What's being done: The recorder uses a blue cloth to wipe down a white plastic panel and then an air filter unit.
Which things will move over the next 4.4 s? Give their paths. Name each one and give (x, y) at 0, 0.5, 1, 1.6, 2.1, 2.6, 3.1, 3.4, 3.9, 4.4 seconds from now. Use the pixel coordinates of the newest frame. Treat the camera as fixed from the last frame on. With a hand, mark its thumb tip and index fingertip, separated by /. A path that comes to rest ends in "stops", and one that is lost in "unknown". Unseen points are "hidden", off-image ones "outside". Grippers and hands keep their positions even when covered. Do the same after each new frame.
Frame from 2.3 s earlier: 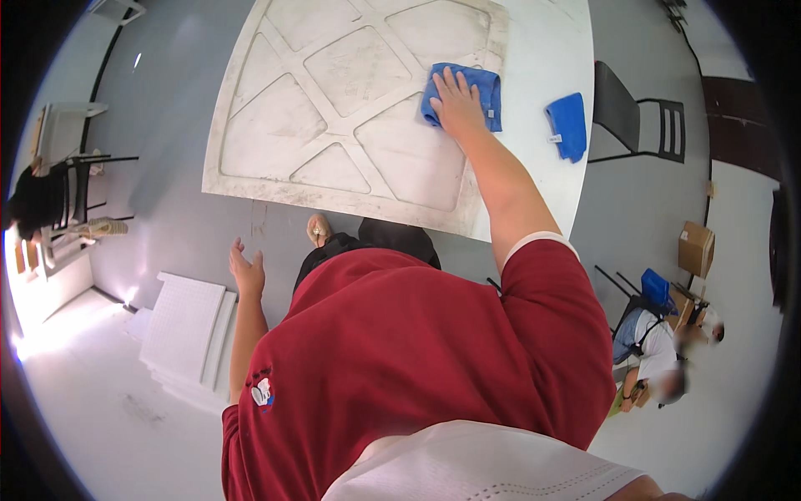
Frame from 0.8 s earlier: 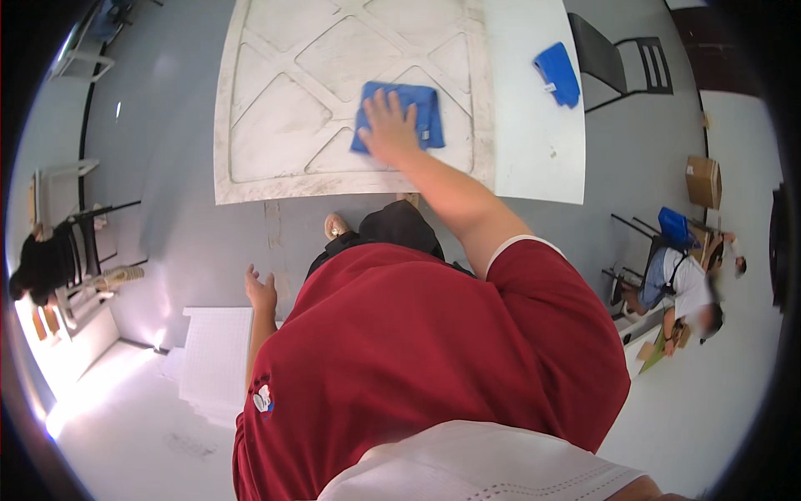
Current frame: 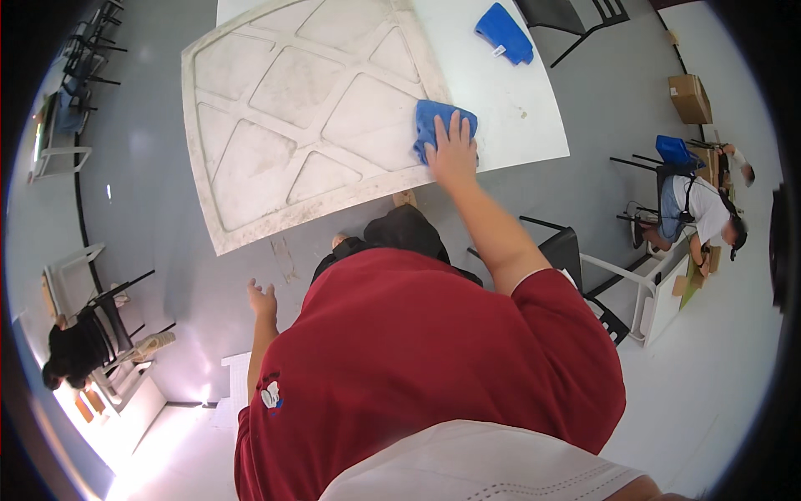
blue cloth: (444, 130) (423, 76) (424, 79) (430, 156) (300, 199) (377, 175) (419, 152) (333, 149) (300, 178) (298, 180)
left hand: (271, 286)/(252, 279) (285, 295)/(266, 290) (301, 310)/(282, 307) (268, 302)/(251, 296) (257, 303)/(239, 295) (284, 246)/(263, 227) (304, 227)/(282, 209) (321, 217)/(302, 195) (289, 223)/(268, 201) (332, 191)/(320, 160)
right hand: (430, 145)/(440, 117) (412, 84)/(416, 59) (422, 87)/(414, 71) (419, 169)/(415, 152) (289, 222)/(278, 201) (385, 204)/(363, 179) (426, 164)/(412, 146) (333, 165)/(318, 140) (293, 190)/(282, 164) (390, 178)/(383, 147)

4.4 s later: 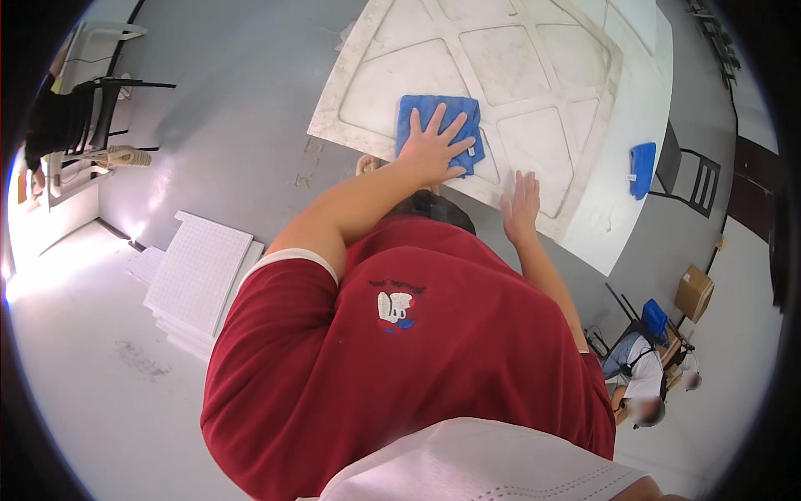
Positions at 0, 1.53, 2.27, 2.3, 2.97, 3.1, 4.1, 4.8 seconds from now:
white square plastic panel with lattice ribs: (506, 63) (506, 63) (506, 63) (506, 63) (506, 63) (506, 63) (482, 51) (486, 55)
blue cloth: (441, 133) outside (355, 48) (349, 53) (356, 30) (434, 39) (569, 168) (528, 244)
left hand: (461, 168)/(474, 136) (404, 11)/outside (350, 55)/(354, 35) (341, 65)/(346, 45) (343, 8)/(360, 5) (436, 21)/(405, 5) (339, 117)/(300, 112) (344, 70)/(315, 65)
right hand: (505, 196)/(521, 171) (495, 211)/(514, 185) unknown

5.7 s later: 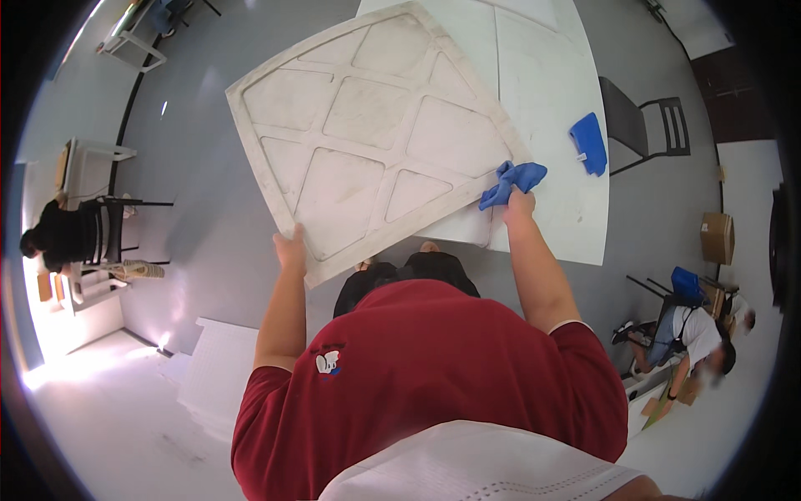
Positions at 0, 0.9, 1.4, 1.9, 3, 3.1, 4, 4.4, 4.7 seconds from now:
white square plastic panel with lattice ribs: (367, 110) (422, 101) (440, 103) (438, 101) (423, 127) (424, 126) (421, 119) stops
blue cloth: (512, 183) (512, 196) (542, 211) (548, 251) (516, 221) (512, 232) (481, 207) (484, 156) (467, 161)
left hand: (299, 224)/(287, 234) (407, 243)/(404, 243) (393, 213)/(396, 214) (279, 144)/(282, 150) (290, 229)/(292, 230) (291, 232)/(292, 234) (284, 229)/(278, 231) (324, 234)/(308, 224) (322, 253)/(309, 244)
right hand: (510, 183)/(516, 184) (514, 196)/(517, 189) (550, 212)/(548, 205) (553, 256)/(553, 250) (532, 218)/(537, 204) (520, 238)/(520, 222) (466, 215)/(470, 190) (470, 153)/(481, 133) (451, 161)/(461, 140)

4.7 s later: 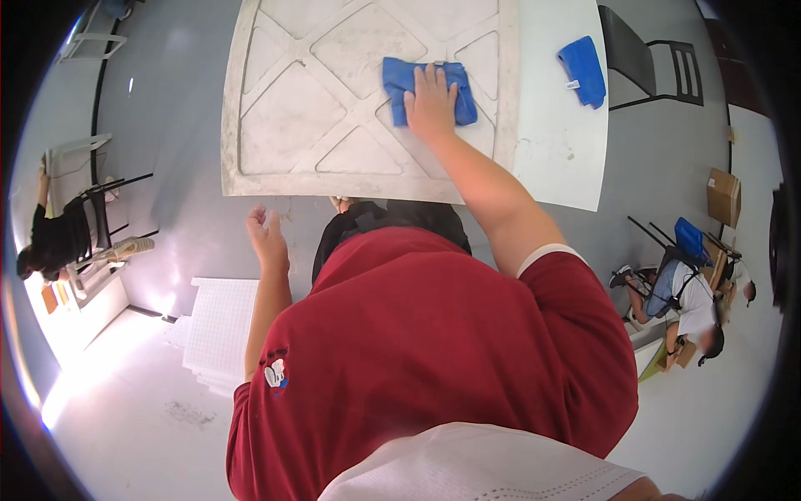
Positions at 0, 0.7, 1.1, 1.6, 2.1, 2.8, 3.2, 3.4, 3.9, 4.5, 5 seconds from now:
blue cloth: (428, 91) (369, 138) (345, 134) (291, 158) (253, 159) (251, 83) (259, 37) (263, 21) outside outside (238, 3)
left hand: (272, 211)/(260, 203) (409, 162)/(414, 126) (388, 148)/(393, 118) (315, 185)/(323, 157) (265, 184)/(262, 158) (260, 87)/(248, 68) (269, 39)/(257, 23) (271, 23)/(261, 8) outside outside (244, 4)/outside
right hand: (408, 93)/(420, 68) (468, 123)/(473, 98) (484, 171)/(483, 148) (438, 183)/(440, 156) unknown

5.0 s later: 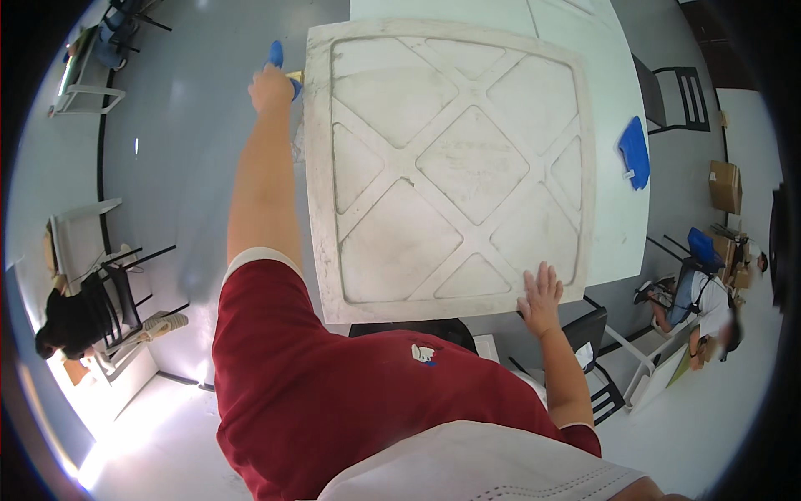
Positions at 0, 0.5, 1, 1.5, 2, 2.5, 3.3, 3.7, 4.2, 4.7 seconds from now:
blue cloth: (280, 69) (336, 88) (355, 98) (412, 218) (413, 209) (549, 233) (602, 208) (658, 210) (619, 204) (370, 254)
left hand: (290, 72)/(279, 59) (337, 100)/(348, 82) (354, 111)/(372, 87) (405, 241)/(426, 221) (401, 224)/(420, 204) (546, 241)/(559, 224) (397, 253)/(388, 232) (349, 309)/(341, 294) (412, 282)/(400, 262) (363, 258)/(348, 254)
right hand: (521, 300)/(528, 272) (523, 295)/(529, 266) (522, 292)/(529, 263) (518, 283)/(525, 255) (530, 278)/(537, 256) (586, 290)/(603, 277) (585, 221)/(590, 200) (651, 224)/(657, 211) (638, 201)/(621, 188) (377, 241)/(366, 251)

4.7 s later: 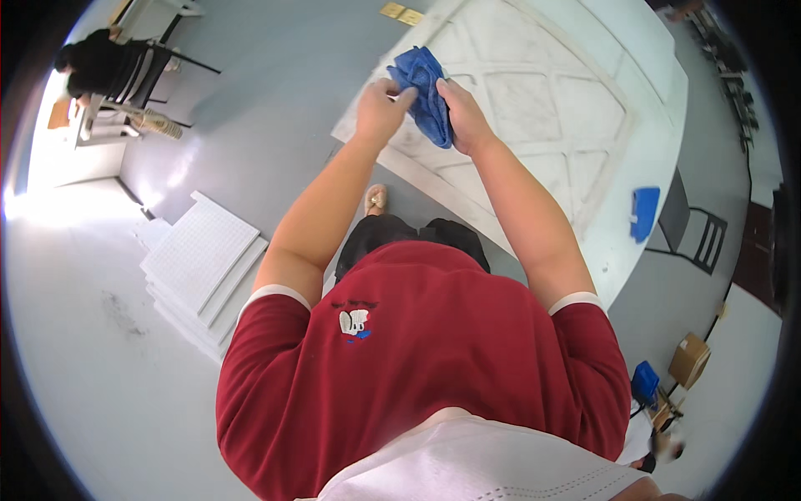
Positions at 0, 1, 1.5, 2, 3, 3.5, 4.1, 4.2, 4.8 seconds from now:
blue cloth: (422, 94) (370, 81) (369, 99) (359, 93) (337, 41) (564, 162) (635, 273) stops
folded blue cloth with white tag: (645, 213) (645, 213) (645, 213) (645, 213) (645, 213) (645, 213) (645, 213) (645, 213) (638, 183)
left hand: (414, 93)/(401, 92) (345, 89)/(344, 89) (360, 93)/(356, 93) (348, 96)/(343, 94) (322, 14)/(334, 20) (468, 66)/(473, 58) (472, 138)/(467, 134) (456, 145)/(451, 140) (408, 152)/(403, 148)
right hand: (440, 80)/(424, 86) (487, 177)/(498, 157) (488, 173)/(499, 151) (490, 168)/(504, 152) (386, 95)/(395, 76) (592, 174)/(594, 165) (632, 258)/(642, 256) (633, 233)/(645, 232) (630, 200)/(637, 191)

